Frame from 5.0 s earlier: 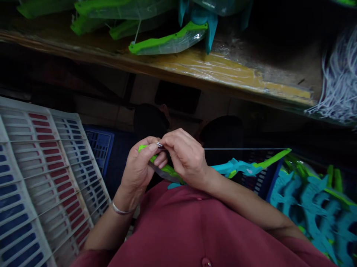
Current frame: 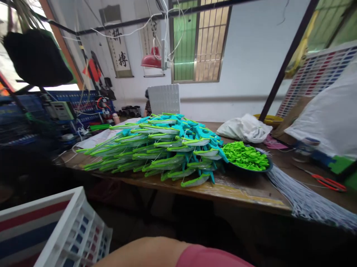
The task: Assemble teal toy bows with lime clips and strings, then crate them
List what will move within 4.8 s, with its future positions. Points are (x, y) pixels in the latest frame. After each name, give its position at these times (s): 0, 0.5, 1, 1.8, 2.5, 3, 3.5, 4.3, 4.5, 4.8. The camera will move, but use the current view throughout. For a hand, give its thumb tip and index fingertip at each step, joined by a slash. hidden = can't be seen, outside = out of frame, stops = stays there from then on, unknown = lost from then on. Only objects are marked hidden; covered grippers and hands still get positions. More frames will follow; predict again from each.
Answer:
teal and lime toy bow: hidden hidden (237, 252) (247, 266) (236, 241) (228, 222) (239, 224) (241, 228) stops
lime plastic clip: hidden hidden hidden hidden hidden (262, 159) (246, 225) (247, 231) (245, 229) (246, 234)

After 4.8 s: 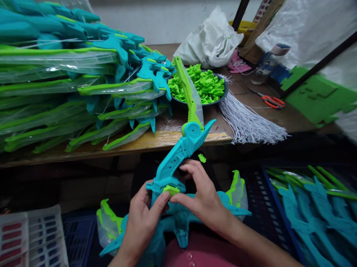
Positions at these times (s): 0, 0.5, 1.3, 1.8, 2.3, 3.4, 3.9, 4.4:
teal and lime toy bow: (165, 188) (165, 195) (149, 199) (162, 208) (165, 218) (176, 239) outside (178, 259)
lime plastic clip: (171, 191) (169, 197) hidden hidden hidden hidden hidden (187, 265)
lime plastic clip: (202, 158) (202, 158) (187, 185) (169, 218) (163, 225) hidden hidden hidden
left hand: (170, 190)/(168, 190) (169, 197)/(165, 194) (155, 194)/(160, 220) (165, 198)/(182, 238) (167, 199)/(181, 256) unknown
right hand: (171, 195)/(174, 176) (168, 204)/(163, 186) (201, 161)/(197, 160) (171, 217)/(171, 220) (163, 221)/(161, 223) (177, 251)/(177, 244) outside outside/(182, 259)

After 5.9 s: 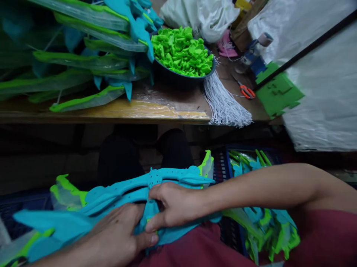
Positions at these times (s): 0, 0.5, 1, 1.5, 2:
teal and lime toy bow: (150, 217) (158, 189) (154, 164) (145, 177) (158, 188)
lime plastic clip: (149, 221) (156, 199) (156, 163) (146, 179) (160, 188)
left hand: (156, 234)/(147, 233) (159, 200)/(148, 200) unknown
right hand: (145, 240)/(159, 213) (160, 201)/(162, 191) (155, 189)/(157, 183) (210, 118)/(210, 120) (213, 122)/(213, 119)

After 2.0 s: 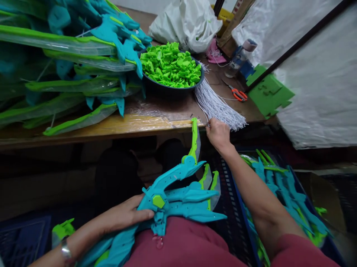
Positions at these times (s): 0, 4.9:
teal and lime toy bow: (156, 202) (117, 191)
lime plastic clip: (158, 201) (123, 196)
white bow string: (205, 117) (187, 148)
left hand: (156, 213)/(160, 205) (110, 208)/(121, 184)
right hand: (208, 127)/(208, 124) (200, 115)/(195, 116)

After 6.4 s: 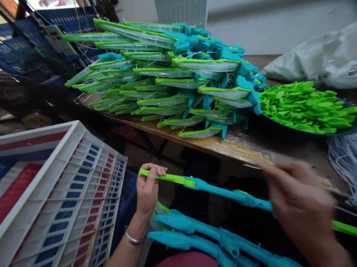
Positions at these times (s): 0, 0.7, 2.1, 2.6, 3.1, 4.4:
teal and lime toy bow: (241, 197) (221, 213) (237, 209) (234, 215) (240, 213) (239, 210)
white bow string: (274, 219) (219, 217) (231, 193) (230, 197) (239, 197) (238, 194)
left hand: (155, 167)/(156, 171) (157, 195)/(156, 197) (162, 194)/(145, 171) (156, 178)/(158, 180) (159, 176)/(162, 180) (163, 173)/(168, 178)

